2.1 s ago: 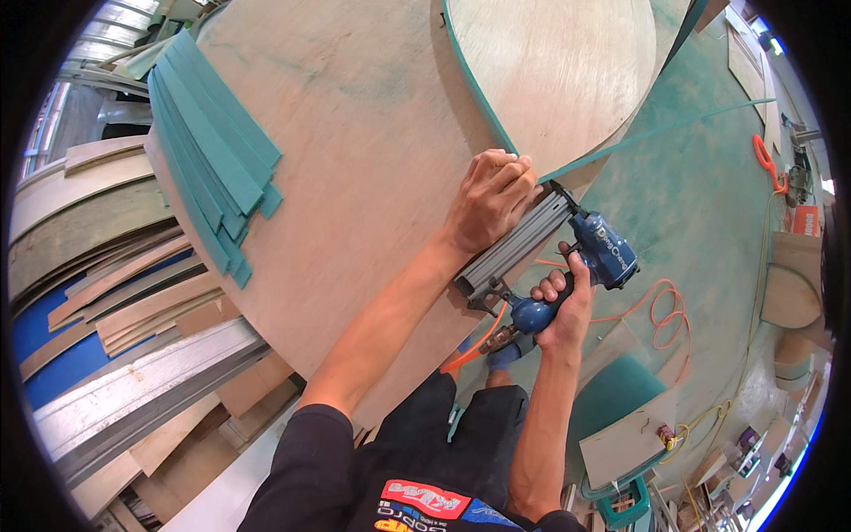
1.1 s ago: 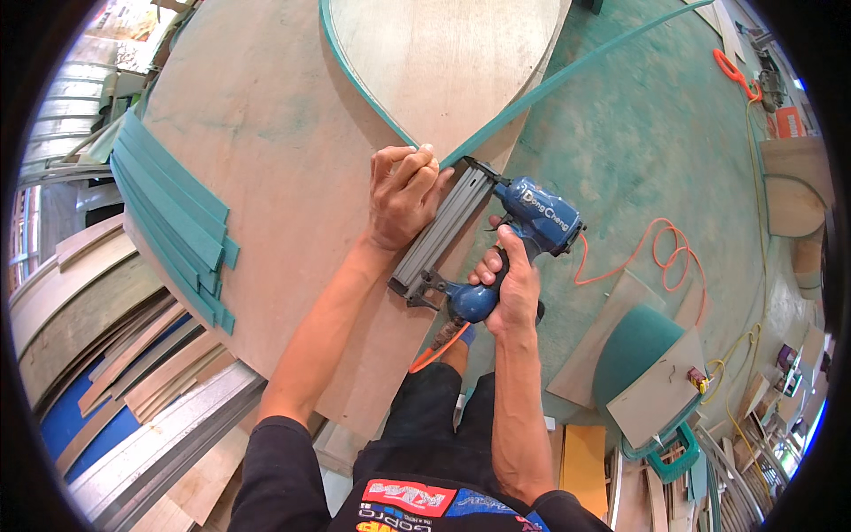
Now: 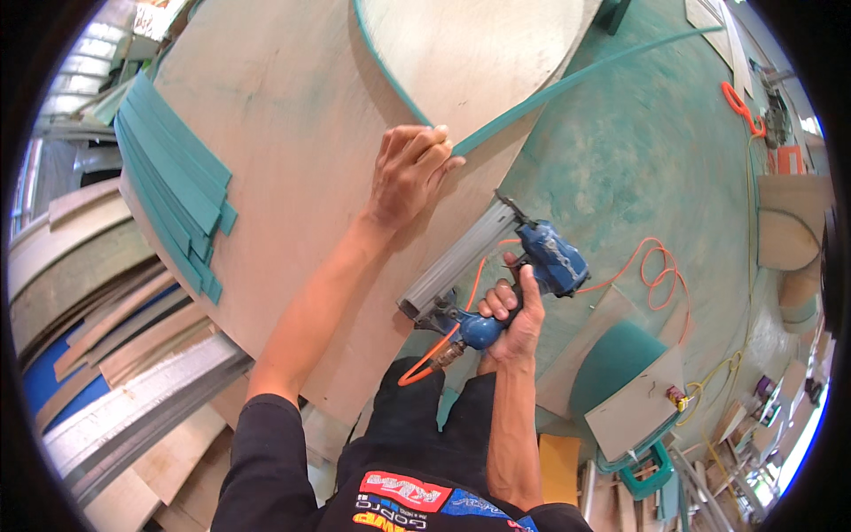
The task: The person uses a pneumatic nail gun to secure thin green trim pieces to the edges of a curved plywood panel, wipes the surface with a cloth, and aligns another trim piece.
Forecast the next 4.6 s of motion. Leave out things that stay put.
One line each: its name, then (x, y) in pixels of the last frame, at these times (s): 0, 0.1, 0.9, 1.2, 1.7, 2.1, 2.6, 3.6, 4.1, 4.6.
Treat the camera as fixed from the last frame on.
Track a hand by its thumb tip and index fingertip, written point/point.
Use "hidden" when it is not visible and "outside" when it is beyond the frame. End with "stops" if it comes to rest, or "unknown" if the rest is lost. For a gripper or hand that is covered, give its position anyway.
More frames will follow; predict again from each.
blue pneumatic nail gun: (512, 273) (522, 282) (515, 277) (519, 282) (535, 251) (461, 263) (437, 237) (424, 243) (427, 240) (433, 233)
long thin green trim strip: (585, 73) (574, 77) (573, 80) (567, 78) (585, 71) (580, 71) (578, 74) (572, 75) stops
left hand: (459, 163)/(449, 151) (460, 166)/(452, 147) (456, 164)/(453, 146) (457, 161)/(449, 143) (477, 151)/(446, 132) (504, 123)/(496, 115) (506, 124)/(501, 118) (505, 123)/(501, 117) (509, 125)/(502, 119) (515, 125)/(504, 116)
right hand: (532, 269)/(508, 257) (547, 277)/(522, 263) (545, 272)/(510, 259) (552, 277)/(517, 263) (543, 248)/(528, 245) (460, 306)/(459, 244) (407, 271)/(434, 215) (405, 279)/(427, 220) (405, 280)/(430, 220) (408, 271)/(436, 211)

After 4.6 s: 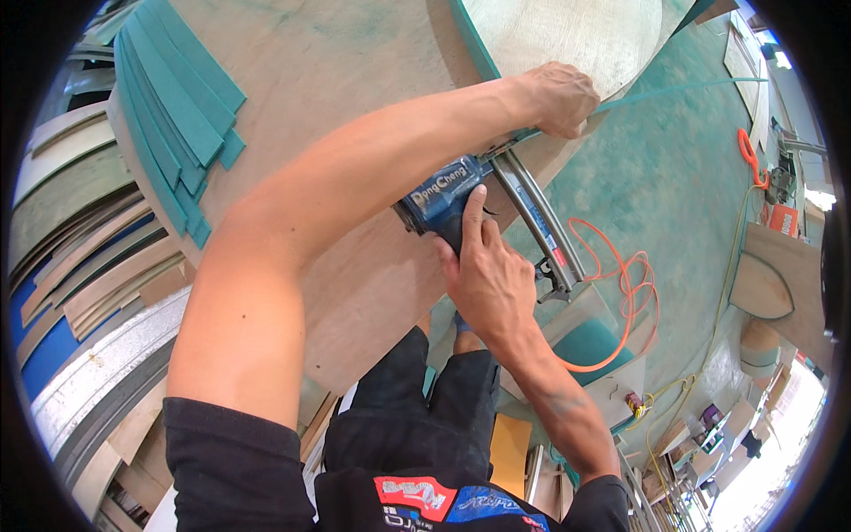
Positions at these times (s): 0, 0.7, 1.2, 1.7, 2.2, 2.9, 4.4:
blue pneumatic nail gun: (479, 210) (472, 228) (555, 262) (528, 222) stops
long thin green trim strip: (641, 94) (644, 99) (637, 97) (619, 99) (619, 103) (600, 101) (603, 104)
left hand: (575, 122)/(564, 109) (569, 120)/(561, 110) (567, 117)/(553, 104) (567, 118)/(547, 102) stops
right hand: (442, 244)/(487, 188) (452, 265)/(497, 207) (574, 272)/(556, 264) (548, 223)/(530, 223) (542, 222)/(521, 226) (540, 219)/(522, 220) (538, 211)/(519, 211)

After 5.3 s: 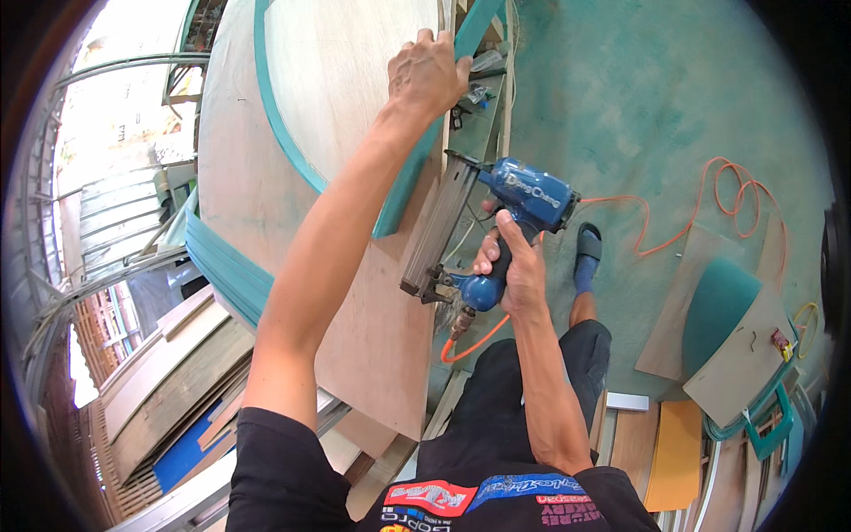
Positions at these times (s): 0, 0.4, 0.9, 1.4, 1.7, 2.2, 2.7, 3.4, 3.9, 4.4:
blue pneumatic nail gun: (495, 223) (481, 213) (480, 210) (510, 220) (599, 260) (626, 269) (634, 273) (637, 264) (373, 333) (363, 308)
long thin green trim strip: (468, 37) (457, 40) (445, 44) (458, 30) (473, 28) (471, 34) (530, 45) (167, 181) (106, 312) (147, 358)
left hand: (466, 63)/(439, 54) (460, 58)/(437, 55) (450, 57)/(429, 56) (458, 57)/(442, 53) (471, 65)/(454, 51) (468, 68)/(456, 63) (516, 85)/(511, 81) (169, 256)/(176, 287) (142, 401)/(171, 412) (126, 356)/(159, 361)
right hand: (505, 215)/(489, 212) (482, 203)/(473, 202) (478, 201)/(469, 205) (512, 211)/(499, 210) (617, 245)/(600, 239) (643, 258)/(625, 252) (650, 262)/(635, 255) (649, 258)/(636, 245) (396, 360)/(362, 319) (380, 337)/(357, 321)

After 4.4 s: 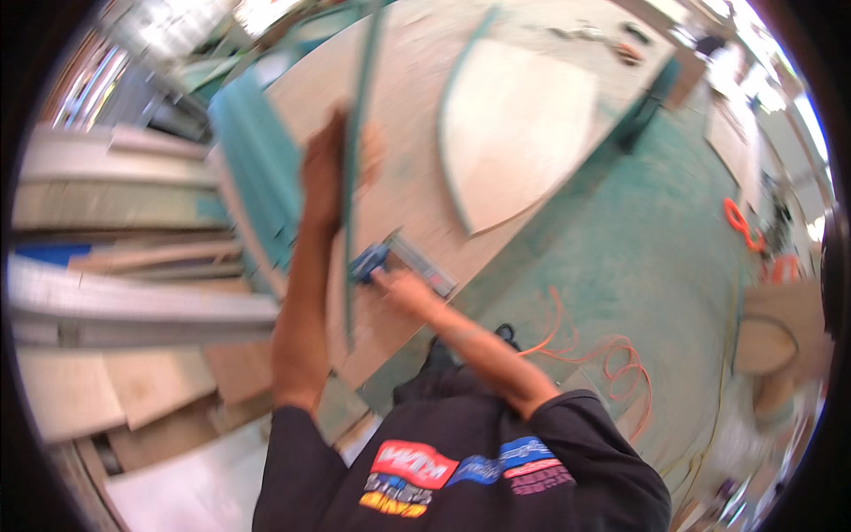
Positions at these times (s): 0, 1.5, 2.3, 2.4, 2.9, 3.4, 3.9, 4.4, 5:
long thin green trim strip: (355, 140) (392, 199) (431, 181) (454, 178) (647, 199) (632, 234) (596, 213) (588, 197) (587, 196)
left hand: (327, 110)/(361, 154) (356, 122)/(389, 159) (412, 100)/(434, 145) (446, 97)/(456, 143) (635, 222)/(624, 221) (617, 240)/(614, 238) (493, 265)/(476, 271) (486, 255)/(479, 260) (481, 247)/(478, 252)
right hand: (388, 294)/(379, 271) (419, 370)/(417, 368) (580, 367)/(584, 365) (583, 356)/(587, 350) (707, 213)/(695, 196) (655, 221)/(653, 221) (613, 189)/(622, 193) (603, 183)/(616, 187) (605, 179)/(624, 189)

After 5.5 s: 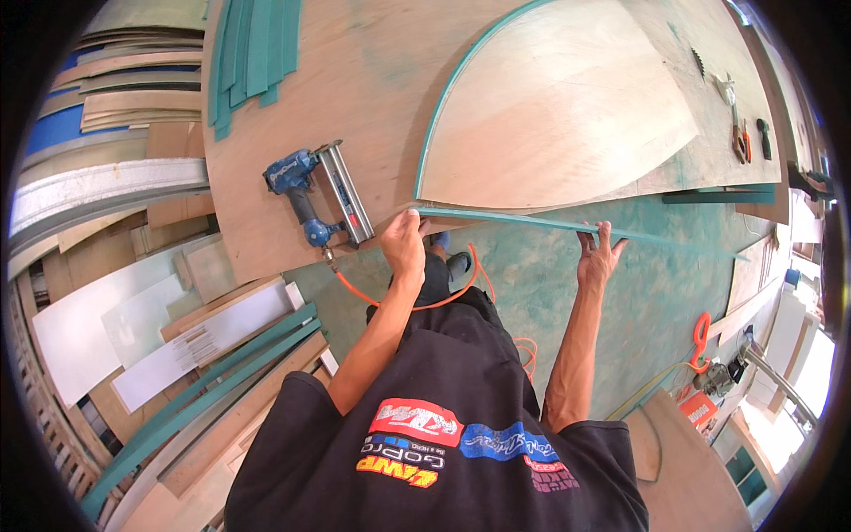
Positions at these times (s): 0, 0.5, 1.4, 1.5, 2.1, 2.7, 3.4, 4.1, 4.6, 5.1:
long thin green trim strip: (574, 227) (574, 231) (577, 237) (577, 237) (579, 245) (574, 247) (577, 228) stops
left hand: (411, 211)/(416, 207) (412, 209)/(419, 206) (414, 207)/(417, 211) (415, 207)/(417, 211) (413, 210)/(415, 213) (415, 203)/(419, 204) (413, 179)/(423, 201) (417, 182)/(423, 198) (412, 184)/(427, 201) (419, 176)/(436, 193)
right hand: (607, 226)/(626, 234) (604, 233)/(623, 241) (602, 235)/(623, 246) (603, 237)/(623, 249) (601, 245)/(619, 256) (599, 249)/(615, 259) (606, 230)/(623, 245) (602, 230)/(624, 243) (600, 229)/(623, 239) (610, 224)/(622, 237)

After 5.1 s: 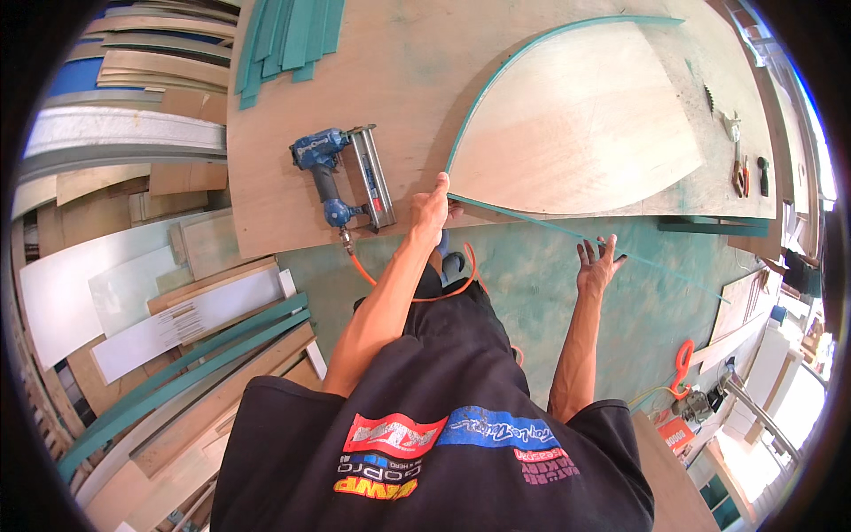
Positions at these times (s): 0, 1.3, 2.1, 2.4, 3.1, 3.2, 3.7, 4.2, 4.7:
long thin green trim strip: (585, 237) (598, 243) (585, 248) (588, 262) (556, 325) (558, 342) (584, 418) (596, 451) (646, 451)
left hand: (442, 171)/(455, 190) (424, 172)/(424, 186) (463, 154)/(444, 162) (460, 150)/(443, 158) (449, 139)/(441, 146) (442, 140)/(443, 150) (454, 287)/(457, 295) (549, 380)/(537, 394) (623, 431)/(610, 471)
right hand: (614, 237)/(622, 253) (547, 259)/(533, 254) (566, 227)/(563, 225) (576, 240)/(570, 238) (578, 327)/(565, 305) (582, 345)/(570, 320) (597, 435)/(599, 399) (614, 472)/(624, 438) (650, 452)/(657, 425)

